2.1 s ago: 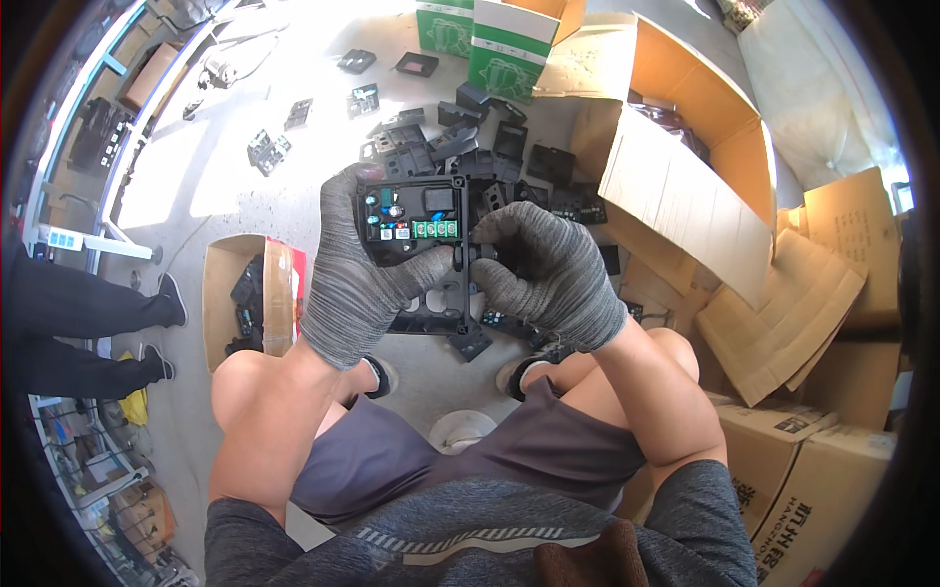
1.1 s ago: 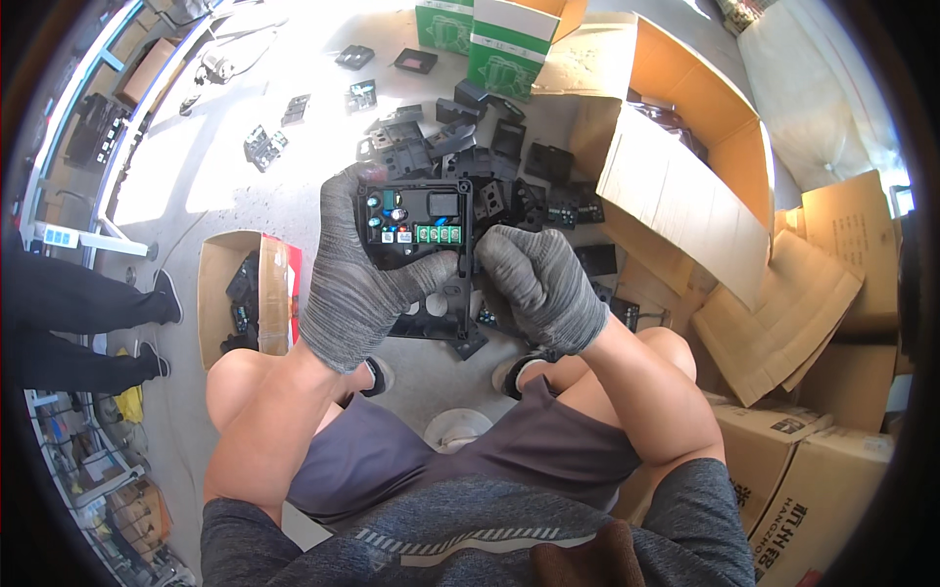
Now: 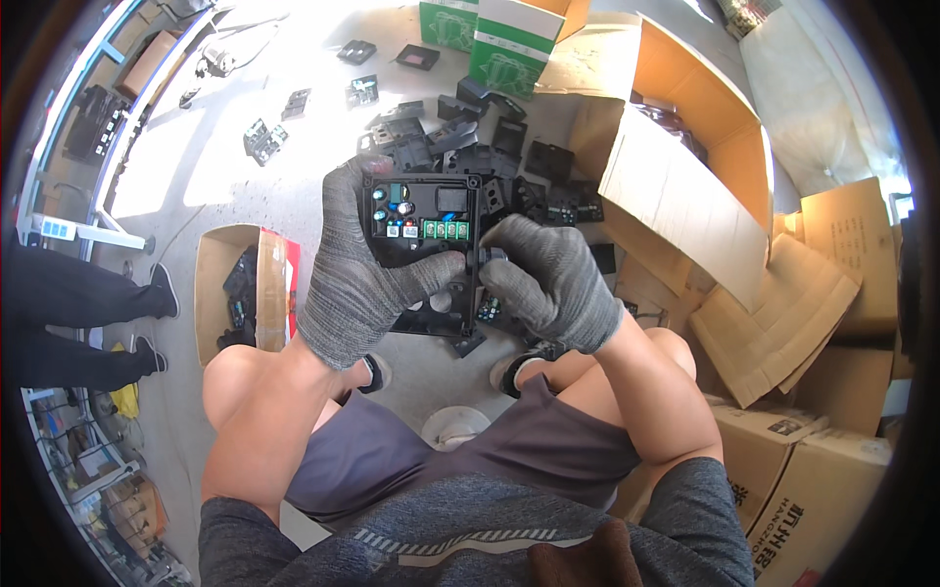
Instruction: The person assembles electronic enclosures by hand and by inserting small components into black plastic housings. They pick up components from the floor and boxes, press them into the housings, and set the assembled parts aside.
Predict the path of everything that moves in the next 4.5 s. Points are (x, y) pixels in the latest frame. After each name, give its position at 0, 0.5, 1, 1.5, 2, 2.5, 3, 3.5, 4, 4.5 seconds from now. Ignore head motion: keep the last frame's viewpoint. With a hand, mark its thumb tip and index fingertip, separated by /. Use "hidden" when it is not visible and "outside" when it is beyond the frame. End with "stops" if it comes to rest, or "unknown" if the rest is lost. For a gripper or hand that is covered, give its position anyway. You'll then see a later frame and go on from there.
black plastic housing with circuit board: (423, 252) (424, 257) (426, 265) (445, 272) (212, 259) hidden hidden hidden hidden hidden
black plastic housing with circuit board: (257, 135) (257, 135) (257, 135) (257, 135) (257, 135) (257, 135) (257, 135) (305, 100) (379, 120) (365, 110)
left hand: (461, 261)/(389, 159) (460, 265)/(388, 157) (469, 277)/(397, 169) (466, 298)/(402, 203) (226, 247)/(204, 204) (213, 245)/(197, 224) (275, 143)/(257, 137) (312, 118)/(298, 98) (380, 151)/(375, 117) (334, 131)/(379, 153)
right hand: (484, 271)/(483, 254) (486, 281)/(483, 251) (484, 279)/(488, 259) (491, 278)/(494, 293) (471, 275)/(464, 271) (463, 323)/(465, 311) (520, 304)/(523, 299) (506, 320)/(508, 316) (494, 301)/(494, 298) (488, 242)/(487, 204)

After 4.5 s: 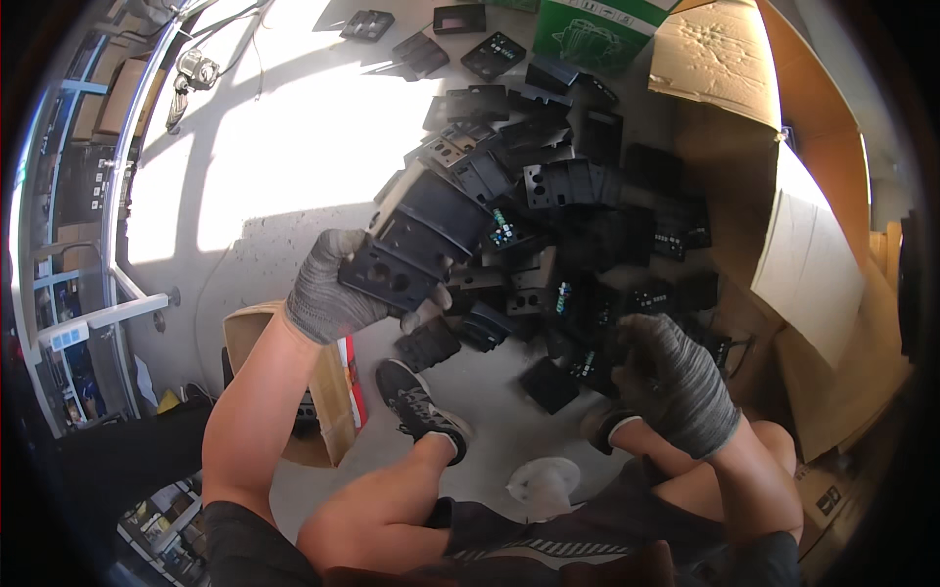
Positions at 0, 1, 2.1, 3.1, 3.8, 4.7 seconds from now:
black plastic housing with circuit board: (416, 239) (518, 522) (542, 519) outside (611, 511) (596, 566)
left hand: (358, 227)/(441, 227) (469, 491)/(448, 395) (506, 483)/(484, 420) (632, 539)/(636, 444) (524, 456)/(521, 415) (573, 482)/(571, 456)
right hand: (619, 382)/(621, 328) (789, 378)/(784, 364) (694, 363)/(700, 355) (721, 540)/(741, 520) (608, 509)/(570, 492) (602, 501)/(572, 475)

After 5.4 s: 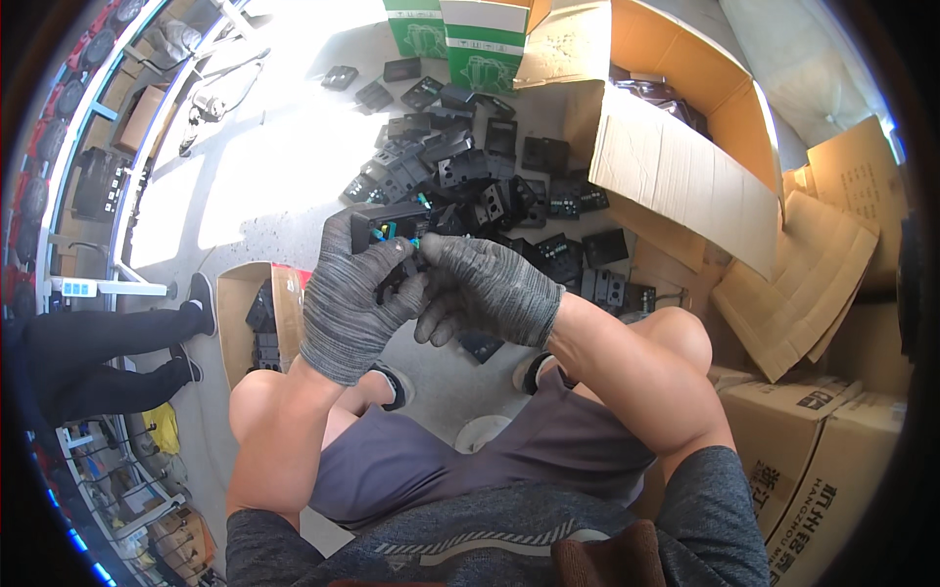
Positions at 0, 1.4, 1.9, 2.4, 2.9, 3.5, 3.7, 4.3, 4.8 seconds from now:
black plastic housing with circuit board: (391, 249) (382, 268) (386, 275) (386, 278) (361, 272) (371, 280) (372, 281) (382, 293) (382, 290)
small black cable gland: (416, 252) (417, 260) (428, 232) (440, 228) (424, 259) (428, 270) (427, 269) (436, 285) (438, 283)
left hand: (421, 277)/(408, 236) (394, 251)/(387, 235) (397, 259)/(392, 240) (403, 275)/(384, 227) (386, 268)/(319, 193) (405, 277)/(322, 190) (408, 279)/(321, 191) (420, 292)/(333, 192) (418, 285)/(331, 191)
right hand: (428, 257)/(412, 272) (426, 264)/(440, 258) (432, 243)/(429, 218) (454, 226)/(468, 215) (430, 276)/(423, 242) (427, 285)/(431, 259) (427, 273)/(435, 270) (437, 289)/(461, 330) (439, 297)/(439, 278)

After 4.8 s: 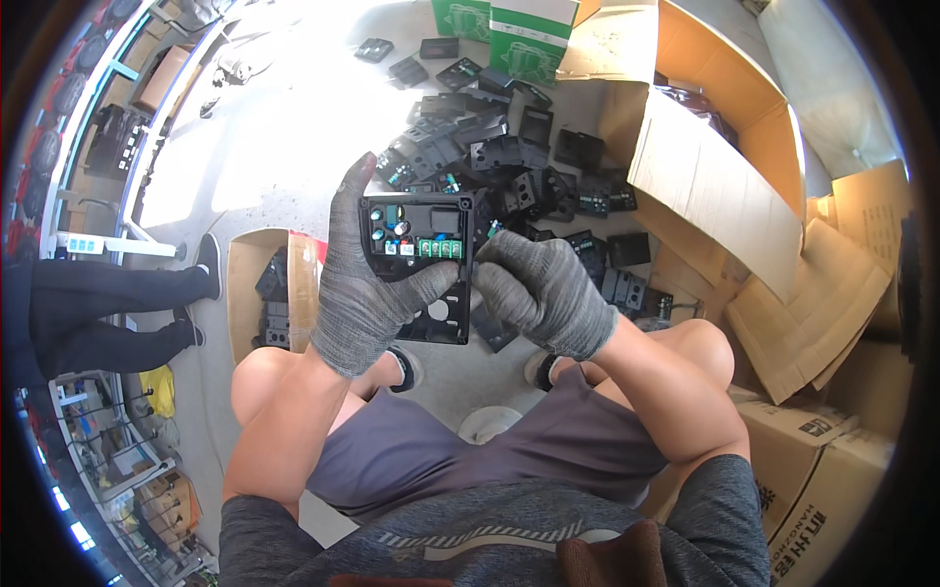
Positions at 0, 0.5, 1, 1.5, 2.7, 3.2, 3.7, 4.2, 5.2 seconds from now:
left hand: (458, 265)/(372, 157) (460, 268)/(378, 157) (471, 278)/(388, 162) (472, 304)/(386, 188) (320, 253)/(321, 232) (447, 320)/(442, 296) (417, 323)/(415, 300) (461, 307)/(456, 295) (496, 238)/(491, 201)
right hand: (478, 280)/(477, 261) (476, 278)/(483, 254) (484, 288)/(489, 250) (487, 282)/(495, 292) (782, 176)/(753, 150) (652, 346)/(650, 339) (635, 324)/(634, 325) (667, 336)/(661, 334) (527, 238)/(492, 183)

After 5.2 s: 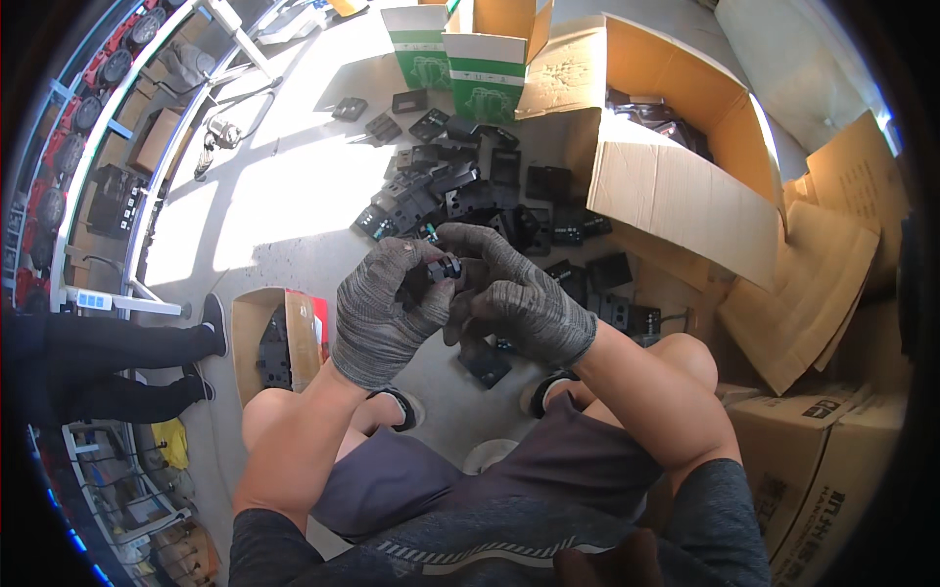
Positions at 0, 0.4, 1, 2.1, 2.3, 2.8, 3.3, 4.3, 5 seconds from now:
black plastic housing with circuit board: (485, 361) (485, 361) (485, 361) (485, 361) (485, 361) (472, 337) (454, 299) (402, 269) (424, 321)
small black cable gland: (444, 269) (434, 268) (433, 275) (454, 265) (506, 237) hidden hidden (461, 287) (505, 284)
left hand: (451, 284)/(441, 253) (436, 280)/(425, 251) (432, 288)/(425, 261) (442, 253)/(455, 282) (464, 295)/(474, 299) (441, 375)/(439, 368) (431, 289)/(428, 273) (369, 263)/(367, 242) (412, 294)/(395, 266)
right hand: (469, 282)/(443, 236) (470, 279)/(433, 227) (461, 285)/(420, 238) (455, 275)/(451, 249) (517, 229)/(510, 250) (559, 225)/(541, 235) (530, 266)/(517, 270) (471, 282)/(468, 288) (482, 298)/(487, 285)

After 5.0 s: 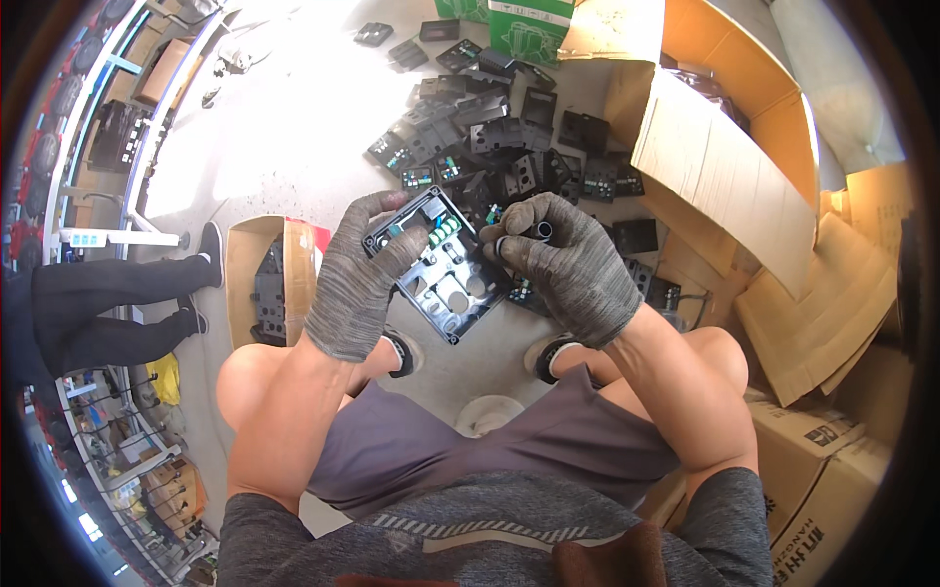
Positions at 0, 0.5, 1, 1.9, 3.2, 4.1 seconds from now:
black plastic housing with circuit board: (438, 264) (469, 340) (460, 340) (436, 281) (414, 257) (420, 271)
small black cable gland: (538, 232) (527, 237) hidden hidden (467, 256) (478, 268)
small black plastic nut: (498, 247) (480, 252) (470, 260) hidden hidden hidden
left hand: (425, 230)/(407, 196) (482, 284)/(484, 268) (466, 274)/(470, 266) (426, 228)/(419, 207) (443, 255)/(380, 177) (454, 273)/(393, 186)
right hand: (509, 244)/(516, 229) (495, 242)/(497, 229) (485, 237)/(481, 234) (466, 278)/(479, 264) (475, 273)/(464, 231) (479, 257)/(479, 262)

